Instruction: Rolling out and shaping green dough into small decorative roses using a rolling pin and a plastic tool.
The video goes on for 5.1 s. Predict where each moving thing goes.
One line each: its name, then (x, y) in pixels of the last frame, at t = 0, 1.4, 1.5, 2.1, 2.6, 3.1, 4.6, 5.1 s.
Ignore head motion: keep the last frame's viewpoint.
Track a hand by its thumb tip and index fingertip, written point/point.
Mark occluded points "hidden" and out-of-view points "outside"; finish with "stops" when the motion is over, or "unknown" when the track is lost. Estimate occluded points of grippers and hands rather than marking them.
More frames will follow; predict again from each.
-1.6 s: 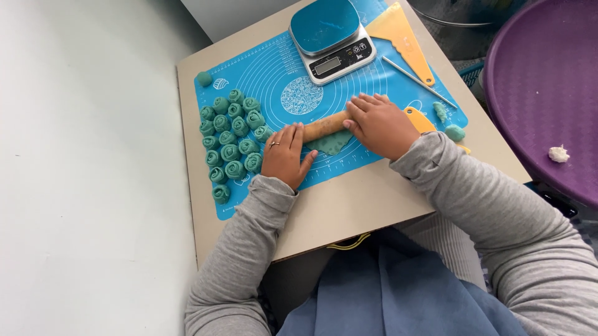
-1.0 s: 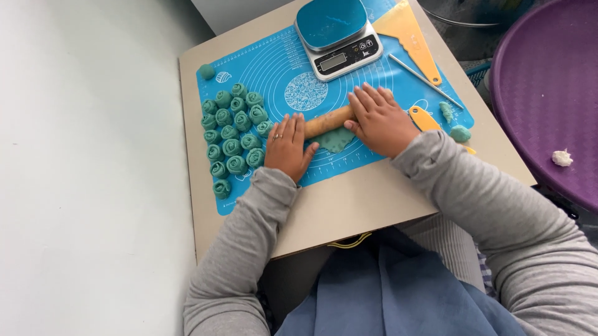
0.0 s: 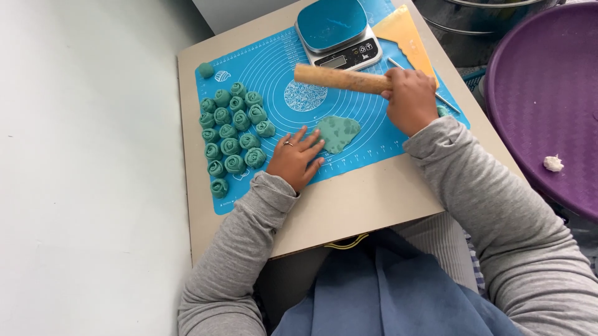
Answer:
flattened green dough sheet: (336, 133) (326, 136) (326, 136) (325, 138) (326, 141) (328, 140) (329, 133) (335, 140)
left hand: (322, 159)/(325, 143) (311, 148)/(309, 140) (309, 147)/(308, 139) (308, 146)/(307, 140) (313, 147)/(310, 127) (309, 135)/(313, 129) (323, 147)/(308, 127) (323, 148)/(299, 123)
right hand: (384, 93)/(388, 77) (322, 119)/(324, 112) (322, 119)/(326, 114) (321, 124)/(324, 122) (333, 126)/(327, 127) (330, 128)/(330, 125) (330, 149)/(337, 120) (359, 100)/(355, 78)

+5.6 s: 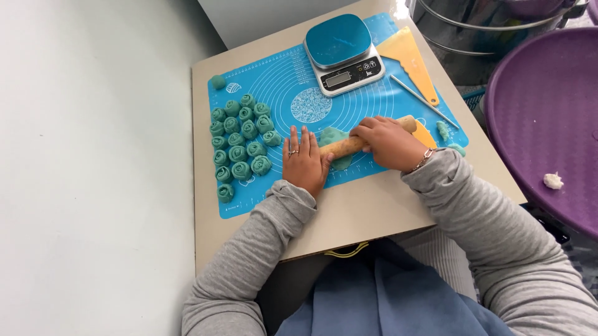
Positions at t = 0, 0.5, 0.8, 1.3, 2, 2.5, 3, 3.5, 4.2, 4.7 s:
wooden rolling pin: (357, 143) (351, 132) (352, 139) (352, 130) (352, 131) (357, 143) (351, 132) (355, 146) (352, 146) (351, 136)
left hand: (333, 154)/(313, 133) (336, 152)/(319, 125) (343, 162)/(331, 140) (341, 152)/(322, 125) (333, 148)/(316, 126) (332, 160)/(326, 149) (332, 162)/(318, 132) (333, 163)/(328, 156) (333, 162)/(325, 157) (328, 157)/(318, 139)
right hand: (364, 150)/(356, 138) (345, 138)/(338, 121) (345, 141)/(343, 133) (339, 148)/(343, 119) (340, 142)/(344, 118) (355, 138)/(354, 136) (351, 141)/(351, 122) (358, 130)/(365, 135) (364, 139)/(372, 148) (355, 133)/(356, 127)

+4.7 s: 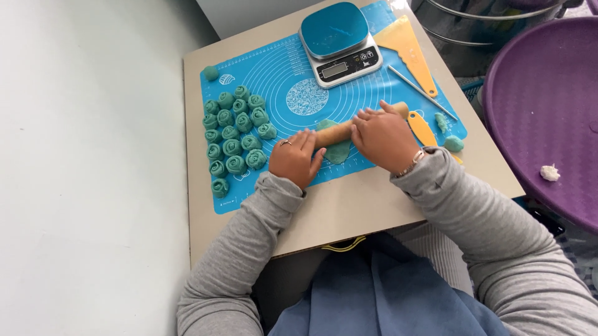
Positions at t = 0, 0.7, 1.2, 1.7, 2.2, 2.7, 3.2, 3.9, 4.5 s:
wooden rolling pin: (348, 130) (344, 124) (346, 122) (349, 127) (376, 147) (369, 149) (368, 157) (333, 150) (324, 116)
left hand: (324, 151)/(314, 133) (329, 148)/(308, 120) (333, 140)/(308, 120) (336, 162)/(312, 129) (364, 204)/(341, 163) (356, 188)/(328, 152) (355, 206)/(331, 169) (327, 193)/(301, 164) (314, 115)/(285, 94)
right hand: (352, 127)/(353, 120) (340, 123)/(346, 107) (340, 116)/(344, 107) (339, 145)/(350, 114) (372, 189)/(390, 148) (357, 160)/(375, 126) (357, 192)/(383, 146) (340, 176)/(352, 143) (330, 109)/(333, 89)

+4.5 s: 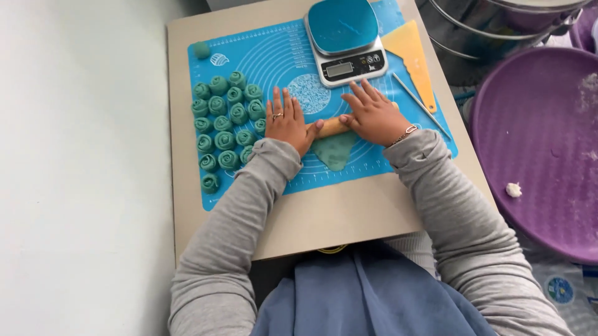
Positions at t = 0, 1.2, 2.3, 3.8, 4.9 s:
wooden rolling pin: (335, 125) (354, 109) stops
flattened green dough sheet: (335, 149) (344, 156) (349, 161) (341, 154) (341, 154)
left hand: (324, 124)/(294, 97) (334, 134)/(328, 133) (345, 141)/(345, 143) (342, 176)/(324, 147) (336, 170)/(328, 148)
right hand: (341, 119)/(344, 96) (372, 103)/(371, 93) (354, 157)/(352, 148) (447, 113)/(445, 100) (447, 150)/(451, 140)

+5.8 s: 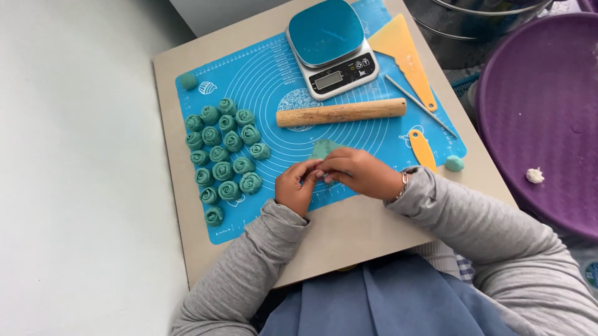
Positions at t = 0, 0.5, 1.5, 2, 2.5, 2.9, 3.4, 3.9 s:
left hand: (323, 171)/(320, 159) (333, 176)/(326, 162) (308, 166)/(312, 166) (277, 180)/(282, 174) (276, 177)/(282, 174) (319, 171)/(323, 164) (332, 186)/(338, 179) (310, 168)/(317, 158)
right hand: (324, 179)/(320, 172) (333, 175)/(330, 171) (349, 135)/(341, 137) (352, 131)/(349, 132) (364, 113)/(355, 120) (348, 136)/(346, 146) (320, 141)/(321, 151) (328, 151)/(320, 150)

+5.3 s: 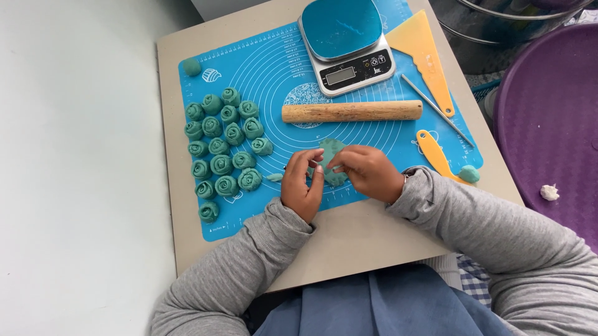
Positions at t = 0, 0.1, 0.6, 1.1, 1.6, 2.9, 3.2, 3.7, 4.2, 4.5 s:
left hand: (317, 166)/(324, 150) (318, 165)/(324, 151) (317, 163)/(316, 148) (320, 164)/(325, 156) (326, 163)/(331, 154) (325, 165)/(336, 165) (328, 167)/(335, 166) (331, 170)/(331, 164) (334, 173)/(333, 161) (328, 171)/(327, 172)
right hand: (335, 165)/(330, 166) (336, 163)/(326, 164) (331, 168)/(328, 157) (330, 171)/(329, 163) (331, 167)/(329, 160) (331, 170)/(329, 162) (329, 167)/(332, 161) (331, 167)/(337, 170) (331, 170)/(342, 177) (330, 172)/(337, 180)

